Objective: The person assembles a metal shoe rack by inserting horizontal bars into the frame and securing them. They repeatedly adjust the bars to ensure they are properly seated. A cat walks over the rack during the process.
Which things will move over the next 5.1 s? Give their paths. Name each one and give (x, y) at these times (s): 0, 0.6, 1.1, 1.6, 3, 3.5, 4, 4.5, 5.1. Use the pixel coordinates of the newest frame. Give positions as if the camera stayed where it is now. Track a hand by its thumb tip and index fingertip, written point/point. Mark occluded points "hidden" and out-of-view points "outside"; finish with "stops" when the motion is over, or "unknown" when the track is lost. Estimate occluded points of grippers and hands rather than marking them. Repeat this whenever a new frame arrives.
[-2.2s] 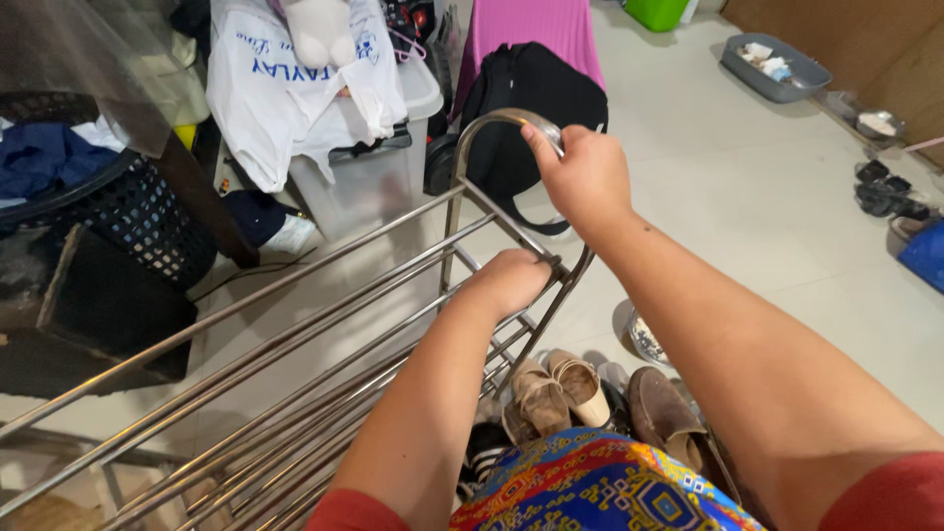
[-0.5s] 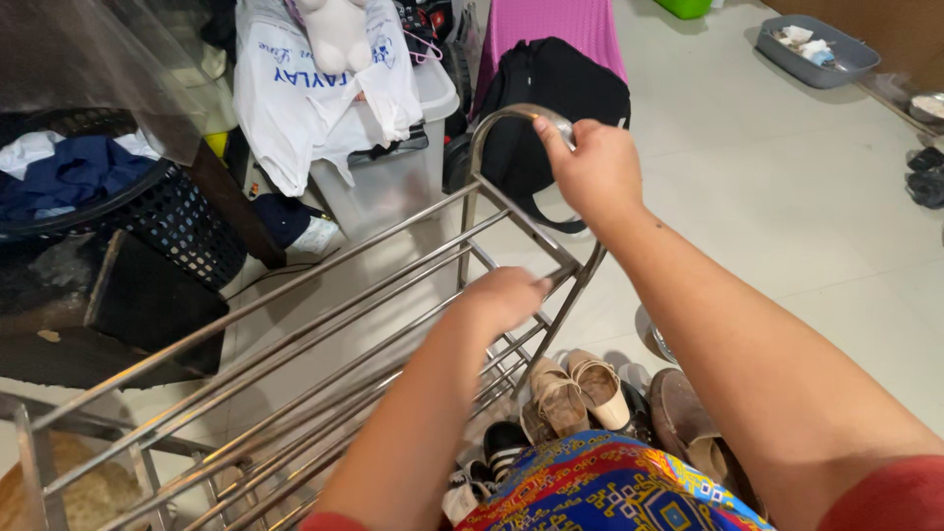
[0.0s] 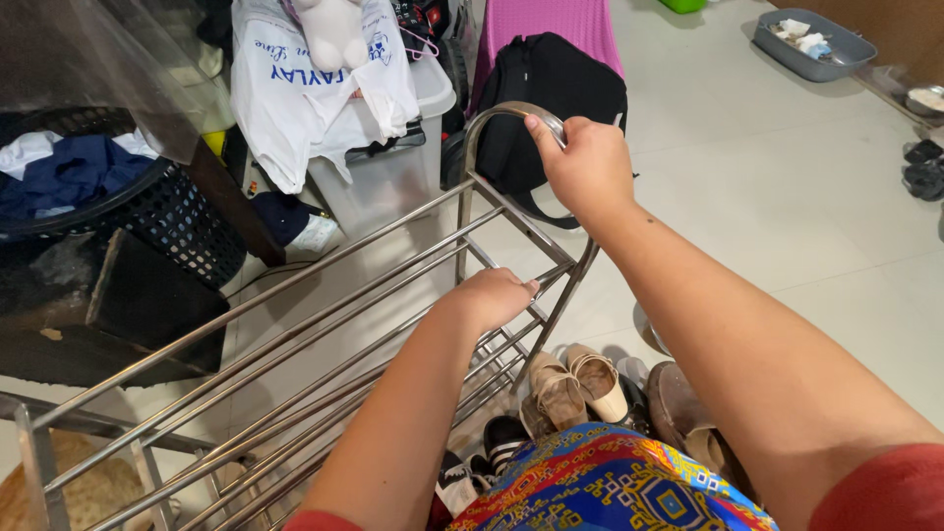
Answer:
left hand: (532, 284)/(515, 295) (536, 289)/(512, 305) (534, 292)/(503, 305) (533, 294)/(525, 314) (552, 276)/(555, 274) (545, 285)/(548, 276) (555, 270)/(560, 279) (542, 271)/(518, 300) (531, 278)/(522, 293)
right hand: (529, 119)/(564, 157) (528, 120)/(561, 155) (527, 122)/(559, 156) (528, 123)/(561, 158) (520, 126)/(550, 158) stops

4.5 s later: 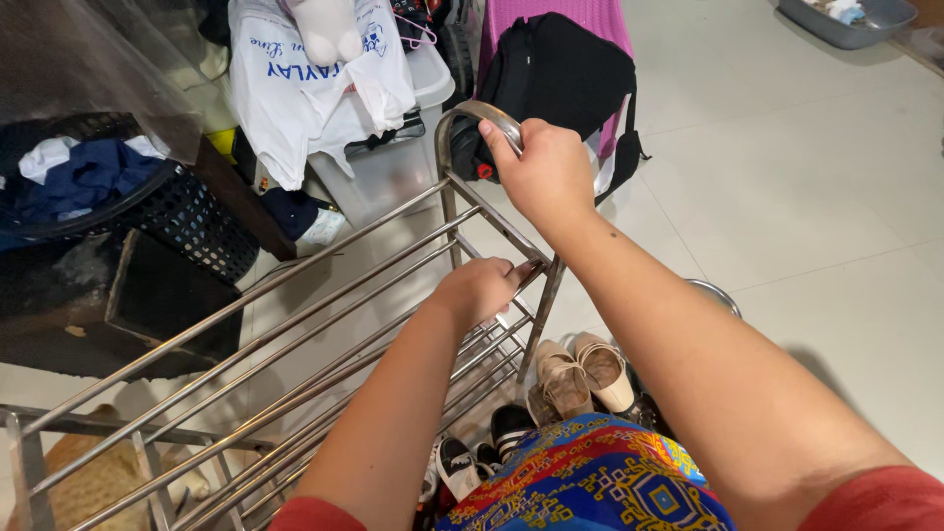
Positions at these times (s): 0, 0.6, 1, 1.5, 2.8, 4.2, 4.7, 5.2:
metal shoe rack: (325, 358) (318, 362) (319, 361) (319, 361) (305, 368) stops
left hand: (527, 267)/(504, 297) (515, 275)/(508, 289) (516, 272)/(502, 284) (507, 273)/(500, 286) (500, 280)/(514, 271) (502, 271)/(487, 278) (476, 271)/(475, 269) (472, 259)/(468, 256)

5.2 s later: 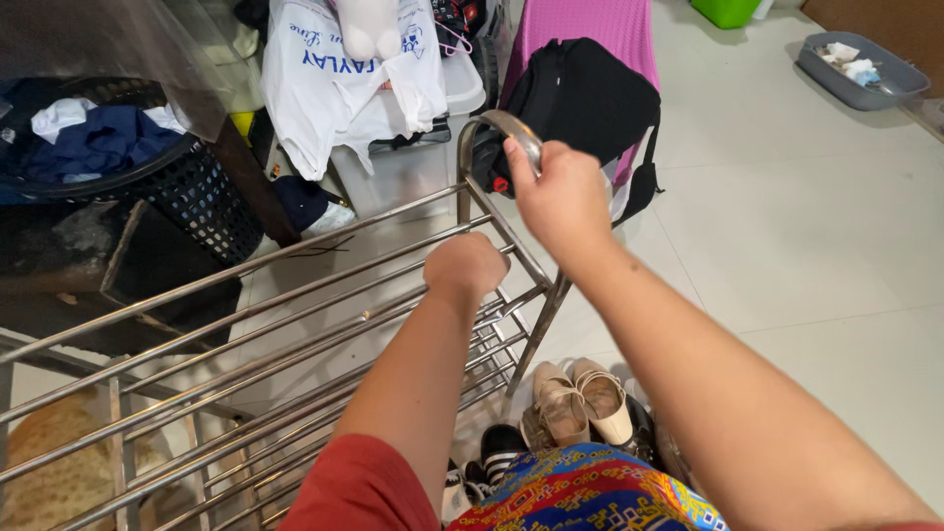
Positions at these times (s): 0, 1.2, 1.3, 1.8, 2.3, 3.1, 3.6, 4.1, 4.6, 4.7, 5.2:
metal shoe rack: (317, 354) (310, 359) (314, 355) (326, 345) (319, 349) (302, 356) (413, 300) (447, 294) stops
pair of brown loafers: (702, 464) (702, 464) (702, 464) (702, 464) (702, 464) (702, 464) (768, 458) (735, 438) (753, 442) (764, 446) (648, 303)
pair of beige flat shoes: (581, 403) (581, 403) (581, 403) (581, 403) (581, 403) (581, 403) (581, 403) (581, 403) (573, 375) (571, 378) (571, 391)
left hand: (489, 263)/(484, 261) (247, 452)/(209, 438) (243, 451)/(211, 441) (231, 461)/(213, 467) (229, 457)/(206, 456) (309, 453)/(276, 418) (613, 366)/(604, 333) (672, 446)/(661, 427) (630, 409)/(610, 401) (619, 403)/(600, 398) (619, 419)/(601, 417)
right hand: (510, 141)/(541, 178) (528, 216)/(551, 216) (536, 262)/(549, 284) (503, 315)/(512, 334) (513, 308)/(514, 312) (666, 365)/(656, 361) (748, 453)/(756, 450) (690, 471)/(700, 471) (719, 476)/(727, 476) (720, 453)/(723, 455) (602, 323)/(602, 327)

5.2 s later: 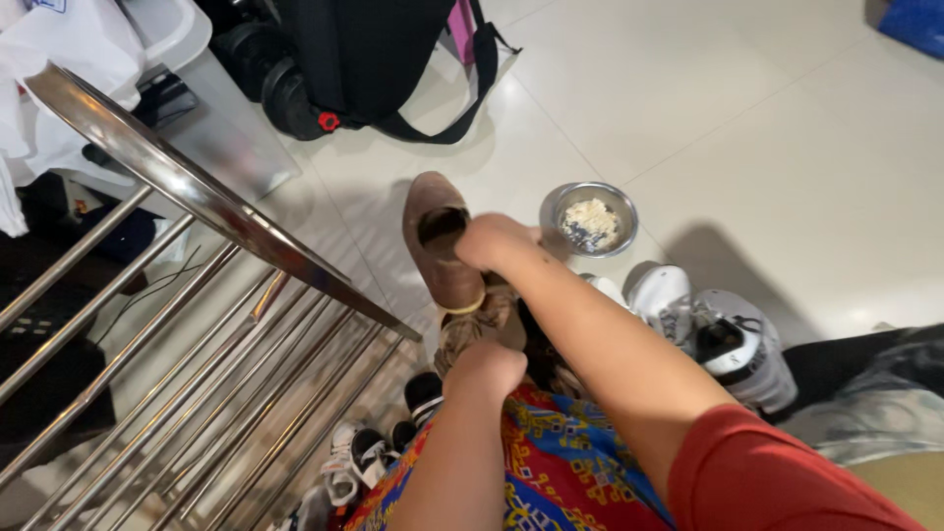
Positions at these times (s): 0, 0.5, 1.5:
pair of brown loafers: (454, 245) (447, 278) (435, 281)
pair of white sneakers: (597, 291) (597, 291) (594, 332)
left hand: (507, 359)/(499, 357) (508, 348)/(472, 321) (514, 320)/(490, 311)
right hand: (475, 251)/(482, 252) (498, 319)/(505, 305) (592, 323)/(610, 310)

